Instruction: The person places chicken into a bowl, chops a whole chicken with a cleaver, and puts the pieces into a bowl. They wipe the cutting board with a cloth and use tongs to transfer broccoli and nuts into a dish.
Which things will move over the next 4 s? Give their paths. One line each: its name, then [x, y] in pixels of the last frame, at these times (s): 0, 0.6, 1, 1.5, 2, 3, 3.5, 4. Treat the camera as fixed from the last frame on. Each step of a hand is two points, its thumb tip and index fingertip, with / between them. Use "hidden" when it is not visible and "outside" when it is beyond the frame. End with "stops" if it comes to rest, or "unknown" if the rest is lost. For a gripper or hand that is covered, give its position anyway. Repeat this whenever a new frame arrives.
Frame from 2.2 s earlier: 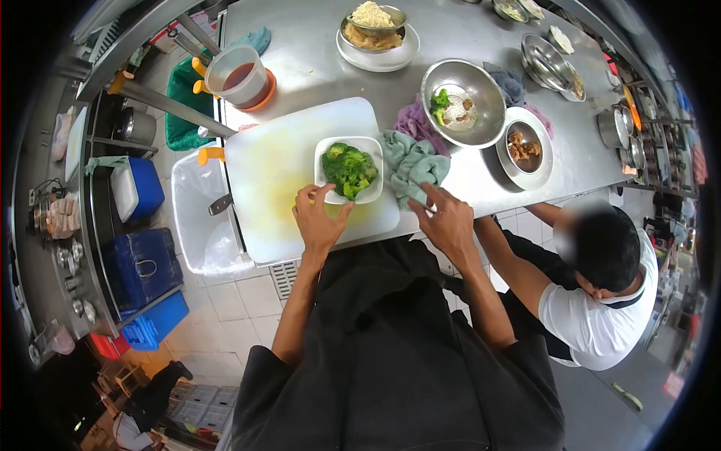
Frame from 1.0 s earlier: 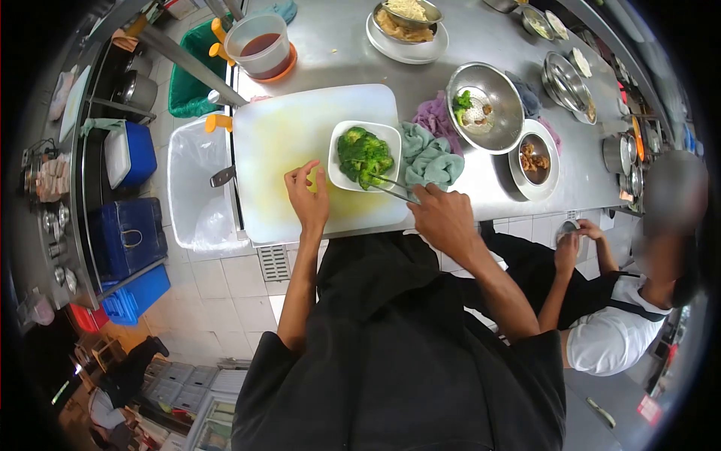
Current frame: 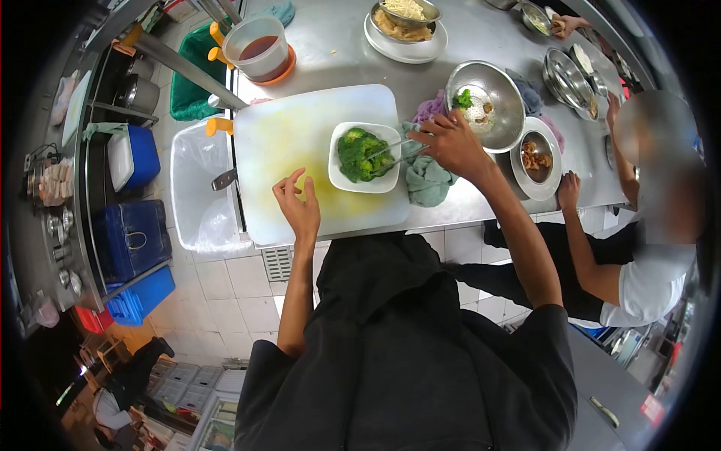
metal tongs: [394, 153] [423, 167] [407, 197] [411, 188] [482, 116] [467, 138] [405, 159] [427, 149]
broccoli floret: [462, 99] [462, 99] [462, 99] [462, 99] [465, 97] [426, 109] [380, 158] hidden
left hand: [309, 177]/[303, 167] [320, 164]/[316, 154] unknown
right hand: [423, 150]/[415, 131] [436, 184]/[442, 172] [418, 210]/[426, 199] [423, 202]/[432, 188] [487, 127]/[499, 133] [487, 157]/[491, 143] [428, 167]/[429, 156] [435, 167]/[445, 168]

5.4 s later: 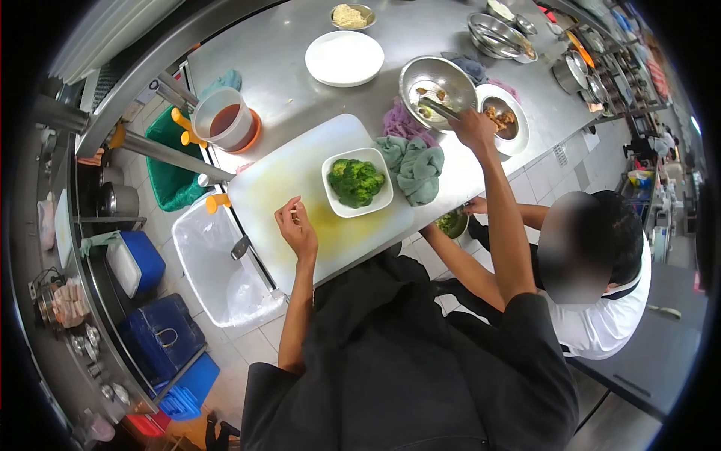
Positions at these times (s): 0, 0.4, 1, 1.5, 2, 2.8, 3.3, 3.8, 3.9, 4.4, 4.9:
metal tongs: [440, 109] [386, 183] [390, 188] [458, 106] [437, 156] [454, 105] [456, 101] [393, 188] [397, 183] [440, 100] [393, 192]
small broccoli floret: [425, 109] [359, 157] hidden hidden hidden hidden hidden hidden hidden hidden hidden
right hand: [449, 119]/[457, 118] [395, 199]/[404, 193] [405, 200]/[414, 189] [463, 116]/[470, 116] [440, 161]/[445, 152] [462, 112]/[470, 112] [467, 111]/[474, 114] [412, 197]/[416, 182] [412, 195]/[417, 178] [448, 108]/[455, 106] [411, 201]/[414, 187]

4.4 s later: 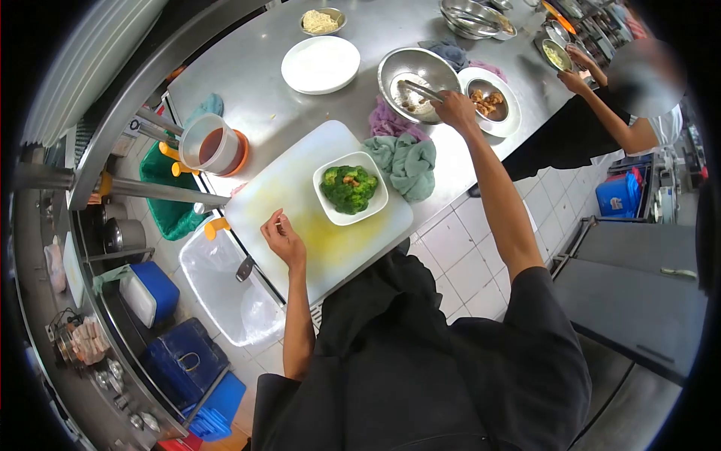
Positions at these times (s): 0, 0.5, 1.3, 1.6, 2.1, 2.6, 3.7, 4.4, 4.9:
metal tongs: [422, 91] [384, 195] [440, 103] [435, 111] [419, 113] [384, 188] [428, 115] [375, 188] [426, 103]
right hand: [432, 99]/[439, 95] [404, 201]/[406, 187] [449, 111]/[462, 110] [444, 116]/[453, 115] [429, 121]/[440, 125] [402, 194]/[409, 184] [440, 118]/[448, 119] [395, 200]/[400, 180] [432, 111]/[446, 109]

